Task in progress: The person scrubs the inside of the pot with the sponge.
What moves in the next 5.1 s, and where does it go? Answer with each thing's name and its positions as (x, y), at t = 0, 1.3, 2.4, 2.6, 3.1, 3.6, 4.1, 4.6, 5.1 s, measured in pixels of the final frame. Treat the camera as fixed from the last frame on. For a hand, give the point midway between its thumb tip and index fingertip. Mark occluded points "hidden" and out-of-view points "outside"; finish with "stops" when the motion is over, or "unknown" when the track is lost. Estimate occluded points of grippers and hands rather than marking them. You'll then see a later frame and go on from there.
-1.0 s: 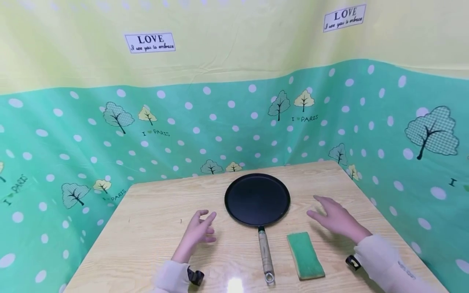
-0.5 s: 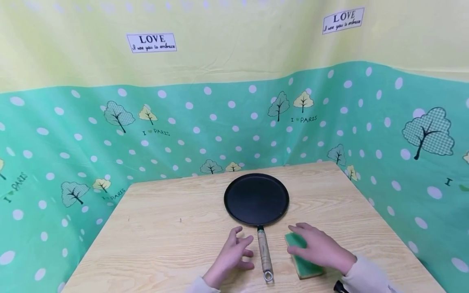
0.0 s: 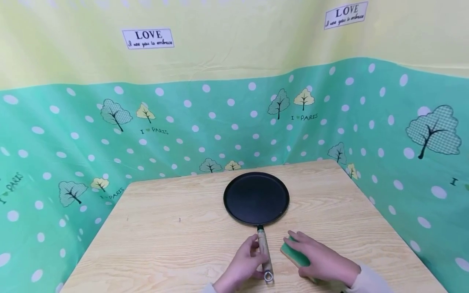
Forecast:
green and yellow sponge: (299, 260) (273, 215) (230, 215) (225, 209) (226, 192) (253, 175) (275, 177) (284, 191) (281, 205)
right hand: (287, 259) (271, 221) (225, 217) (219, 211) (219, 193) (250, 177) (272, 184) (283, 200) (277, 213)

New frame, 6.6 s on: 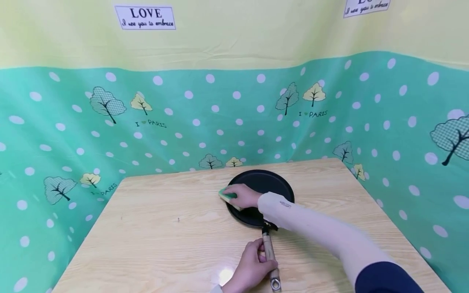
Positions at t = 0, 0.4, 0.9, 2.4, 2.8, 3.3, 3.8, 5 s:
green and yellow sponge: (229, 197) (233, 185) (258, 174) (285, 214) (265, 221) (232, 211) (231, 188) (290, 187)
right hand: (223, 198) (228, 186) (256, 177) (284, 221) (261, 227) (227, 213) (225, 189) (289, 195)

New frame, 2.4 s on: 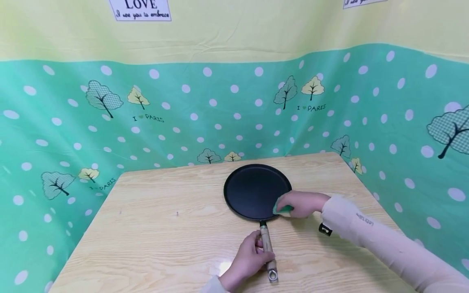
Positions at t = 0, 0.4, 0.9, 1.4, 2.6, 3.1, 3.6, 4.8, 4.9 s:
green and yellow sponge: (283, 208) (263, 215) (231, 205) (229, 182) (287, 182) (283, 205) (255, 212) (255, 172) (261, 173)
right hand: (282, 214) (259, 221) (225, 207) (224, 184) (287, 189) (281, 211) (252, 218) (253, 174) (259, 175)

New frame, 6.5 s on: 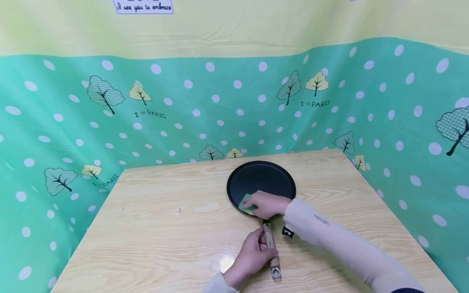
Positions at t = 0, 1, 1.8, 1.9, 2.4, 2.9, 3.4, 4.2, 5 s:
green and yellow sponge: (248, 204) (246, 171) (283, 182) (285, 186) (285, 201) (257, 208) (236, 185) (267, 171) (284, 196)
right hand: (244, 210) (244, 173) (282, 185) (284, 189) (282, 206) (255, 215) (233, 188) (266, 172) (283, 200)

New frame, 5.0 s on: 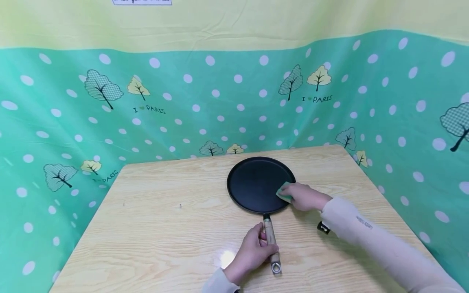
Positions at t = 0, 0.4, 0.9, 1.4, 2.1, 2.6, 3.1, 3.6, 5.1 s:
green and yellow sponge: (285, 193) (276, 204) (251, 202) (240, 178) (275, 173) (277, 193) (251, 198) (242, 177) (254, 201)
right hand: (283, 197) (273, 209) (248, 208) (237, 182) (273, 176) (275, 199) (248, 205) (240, 181) (250, 207)

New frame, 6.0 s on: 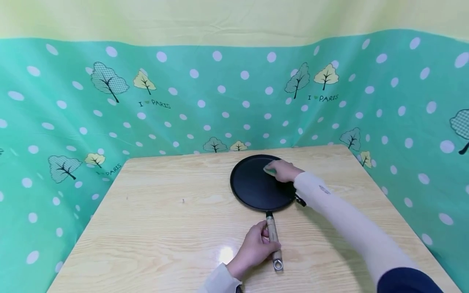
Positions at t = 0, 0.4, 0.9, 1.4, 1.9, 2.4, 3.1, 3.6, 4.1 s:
green and yellow sponge: (270, 169) (285, 186) (264, 196) (260, 172) (277, 180) (264, 192) (259, 170) (275, 177) (270, 193)
right hand: (269, 171) (282, 190) (260, 202) (258, 176) (275, 184) (261, 197) (257, 174) (273, 181) (267, 197)

